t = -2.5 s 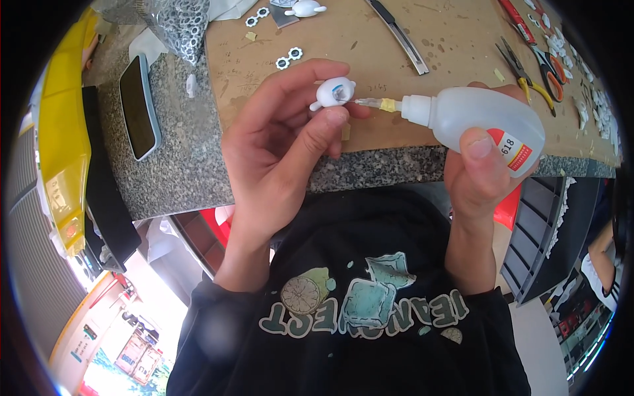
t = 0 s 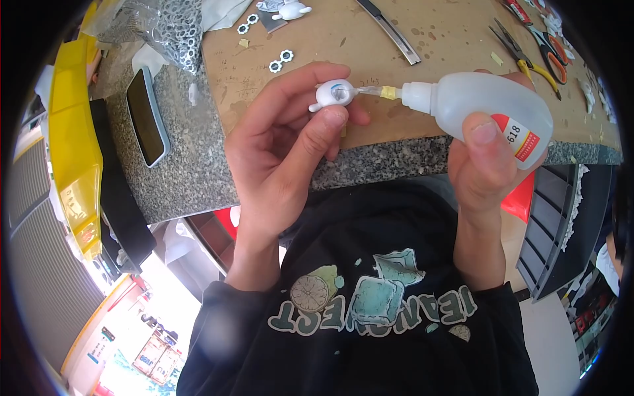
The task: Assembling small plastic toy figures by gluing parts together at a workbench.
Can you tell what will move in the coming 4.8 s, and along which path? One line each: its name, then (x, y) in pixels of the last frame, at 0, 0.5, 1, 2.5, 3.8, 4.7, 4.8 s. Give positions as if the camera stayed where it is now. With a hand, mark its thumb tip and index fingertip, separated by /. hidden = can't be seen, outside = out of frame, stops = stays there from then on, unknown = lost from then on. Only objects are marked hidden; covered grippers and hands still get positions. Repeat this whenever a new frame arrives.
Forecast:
white toy dog head: hidden (326, 88) (301, 110) (497, 266) outside outside outside
white toy dog body: hidden hidden hidden (530, 325) outside outside outside
glue bottle with red label: (487, 114) (526, 78) outside outside stops
right hand: (466, 131)/(461, 83) (487, 79)/(501, 52) (425, 12)/outside (512, 326)/(562, 325) (443, 371)/outside outside outside

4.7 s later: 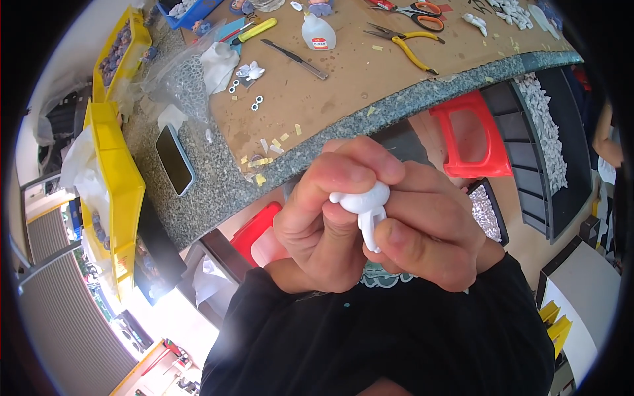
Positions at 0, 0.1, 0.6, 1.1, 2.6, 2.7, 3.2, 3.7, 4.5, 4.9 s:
white toy dog head: (363, 199) (364, 198) (354, 169) (334, 177) (349, 222) (348, 222) (349, 216) (351, 184) (347, 175) (338, 218)
white toy dog body: (371, 228) (373, 225) (371, 195) (362, 193) (378, 233) (377, 234) (377, 227) (371, 208) (355, 202) (334, 246)
left hand: (331, 221)/(366, 179) (336, 220)/(369, 174) (320, 202)/(355, 156) (324, 199)/(334, 141) (346, 253)/(345, 182) (347, 253)/(347, 183) (346, 242)/(346, 177) (392, 277)/(350, 141) (385, 238)/(350, 140) (344, 287)/(343, 180)
right hand: (350, 221)/(397, 228) (347, 212)/(395, 227) (360, 201)/(381, 203) (378, 225)/(392, 198) (374, 260)/(401, 218) (372, 260)/(398, 218) (375, 251)/(399, 211) (370, 245)/(391, 203) (376, 214)/(374, 189) (339, 241)/(330, 174)

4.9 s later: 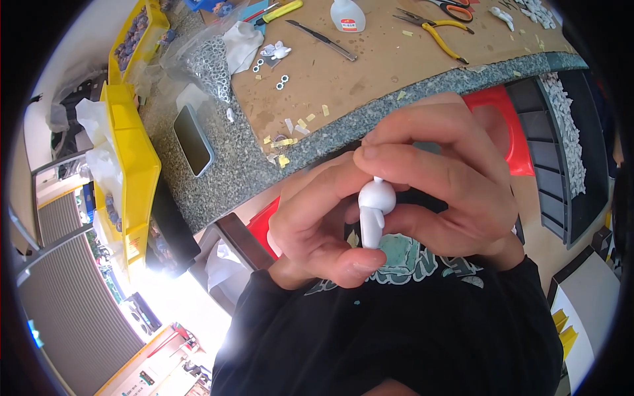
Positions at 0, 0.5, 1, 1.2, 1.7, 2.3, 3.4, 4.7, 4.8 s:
white toy dog head: (377, 196) (366, 203) (365, 208) (364, 201) (204, 10) hidden (187, 173) (173, 174) (175, 175)
white toy dog body: (371, 227) (357, 231) (356, 236) (355, 231) (194, 23) hidden (181, 180) (171, 186) (172, 187)
white wiping cloth: (242, 46) (242, 46) (242, 46) (242, 46) (242, 46) hidden (246, 45) (156, 140) (157, 146)
left hand: (378, 274)/(384, 155) (361, 285)/(372, 165) (352, 292)/(365, 164) (346, 292)/(359, 157) (146, 31)/(248, 6) unknown
right hand: (375, 222)/(376, 144) (350, 243)/(355, 171) (344, 245)/(353, 176) (359, 238)/(367, 163) (429, 155)/(424, 126) (447, 180)/(439, 177) (244, 23)/(249, 11) (136, 149)/(145, 122) (139, 155)/(144, 124)

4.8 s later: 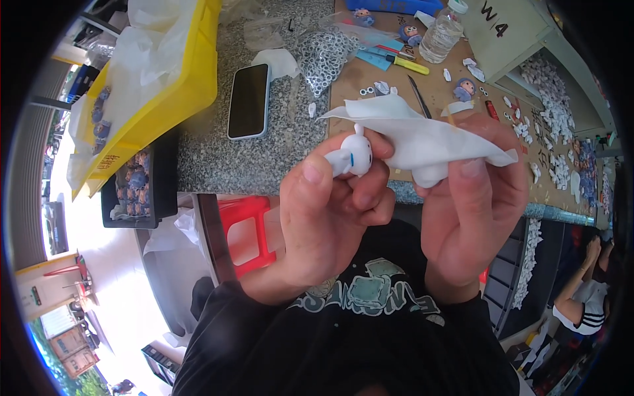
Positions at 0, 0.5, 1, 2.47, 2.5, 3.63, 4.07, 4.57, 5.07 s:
white toy dog head: (358, 155) (368, 157) (379, 159) (400, 167) (401, 167) (390, 160) (390, 166) (400, 171) (458, 246)
white toy dog body: (338, 161) (357, 173) (357, 167) (375, 172) (376, 172) (378, 183) (358, 170) (372, 175) (454, 270)
white wiping cloth: (421, 138) (377, 141) (453, 134) (448, 138) (449, 139) (387, 142) (450, 46) (375, 30) (375, 30)
left hand: (287, 152)/(386, 147) (350, 202)/(367, 120) (288, 156)/(400, 141) (321, 147)/(423, 153) (322, 145)/(423, 153) (364, 190)/(401, 132) (307, 148)/(417, 156) (319, 146)/(421, 164) (458, 276)/(474, 214)
right hand: (478, 167)/(453, 125) (389, 204)/(419, 157) (521, 194)/(512, 129) (486, 158)/(453, 104) (487, 158)/(457, 103) (392, 214)/(406, 194) (481, 72)/(479, 46) (480, 146)/(481, 96) (476, 303)/(477, 218)

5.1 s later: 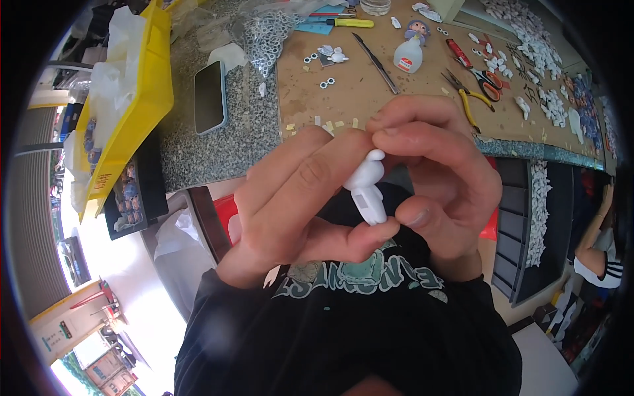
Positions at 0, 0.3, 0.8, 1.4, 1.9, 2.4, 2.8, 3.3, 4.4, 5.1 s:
white toy dog head: (366, 173) (405, 190) (418, 187) (422, 177) (422, 115) (453, 138) (454, 150) (449, 143) (430, 149) (450, 155)
white toy dog body: (369, 204) (406, 219) (418, 215) (395, 174) (396, 107) (433, 140) (436, 155) (428, 149) (420, 169) (449, 182)
left hand: (397, 217)/(373, 128) (421, 242)/(402, 147) (427, 243)/(429, 151) (292, 147)/(443, 173) (347, 89)/(439, 107) (373, 100)/(461, 142) (383, 128)/(461, 135) (389, 131)/(443, 137) (413, 180)/(430, 126) (454, 228)/(438, 123)
right hand: (409, 246)/(385, 134) (441, 247)/(419, 154) (429, 210)/(448, 164) (423, 225)/(448, 168) (417, 162)/(446, 104) (444, 168)/(453, 111) (456, 191)/(450, 124) (464, 169)/(443, 120) (430, 176)/(447, 127) (473, 203)/(467, 131)

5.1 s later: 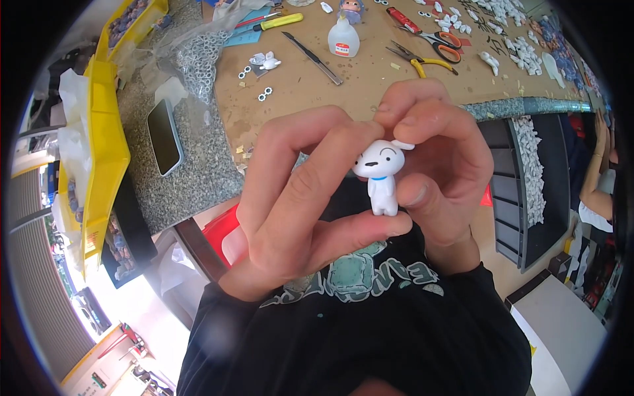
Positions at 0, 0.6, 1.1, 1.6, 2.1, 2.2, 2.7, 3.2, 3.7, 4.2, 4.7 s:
white toy dog head: (378, 159) (377, 174) (368, 155) (353, 150) (343, 160) (346, 162) (341, 163) (340, 165) (346, 156) (357, 148) (378, 141)
white toy dog body: (382, 195) (384, 210) (376, 188) (354, 179) (361, 189) (356, 193) (349, 201) (348, 202) (353, 194) (380, 173) (363, 167)
left hand: (408, 242)/(358, 120) (396, 252)/(362, 137) (387, 210)/(351, 119) (362, 182)/(344, 112) (375, 197)/(344, 131) (374, 210)/(342, 137) (373, 242)/(340, 126) (371, 244)/(337, 136) (382, 280)/(330, 130) (394, 193)/(362, 105) (352, 199)/(370, 91)
right hand: (413, 221)/(398, 119) (409, 192)/(391, 129) (443, 184)/(379, 96) (371, 172)/(356, 101) (379, 136)/(368, 123) (402, 101)/(389, 95) (377, 177)/(383, 118) (370, 171)/(388, 129) (409, 155)/(398, 124) (376, 151)/(360, 121) (429, 156)/(426, 107)

